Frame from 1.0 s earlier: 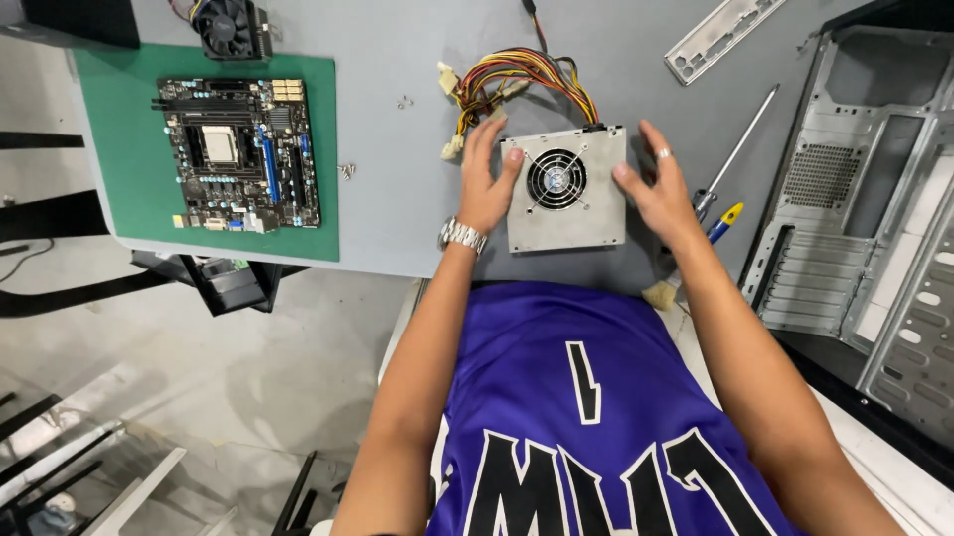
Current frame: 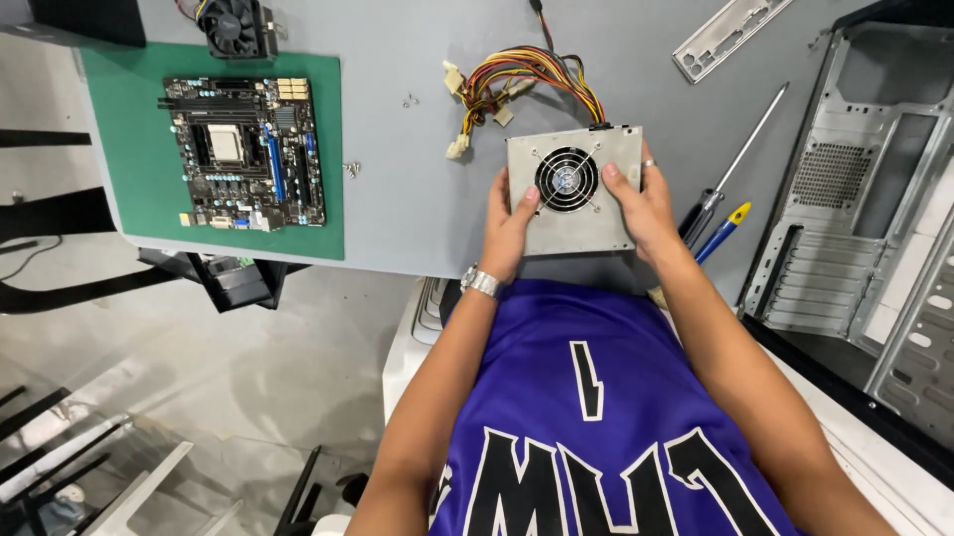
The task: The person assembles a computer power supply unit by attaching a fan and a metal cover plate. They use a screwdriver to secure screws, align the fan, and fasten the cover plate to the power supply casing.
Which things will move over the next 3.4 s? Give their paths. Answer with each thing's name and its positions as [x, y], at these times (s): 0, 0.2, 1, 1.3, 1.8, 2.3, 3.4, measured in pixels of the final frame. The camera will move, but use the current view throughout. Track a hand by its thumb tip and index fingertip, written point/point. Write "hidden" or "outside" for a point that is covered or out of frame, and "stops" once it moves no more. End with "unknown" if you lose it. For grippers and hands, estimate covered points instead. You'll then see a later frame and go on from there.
gray metal power supply with fan and colored cables: [575, 191] [575, 190] [568, 183] [568, 187] [568, 181] [568, 175] [567, 172]
left hand: [538, 185]/[507, 165] [538, 192]/[498, 168] [518, 177]/[494, 157] [519, 182]/[495, 163] [521, 171]/[491, 151] [532, 145]/[500, 122] [516, 130]/[516, 111]

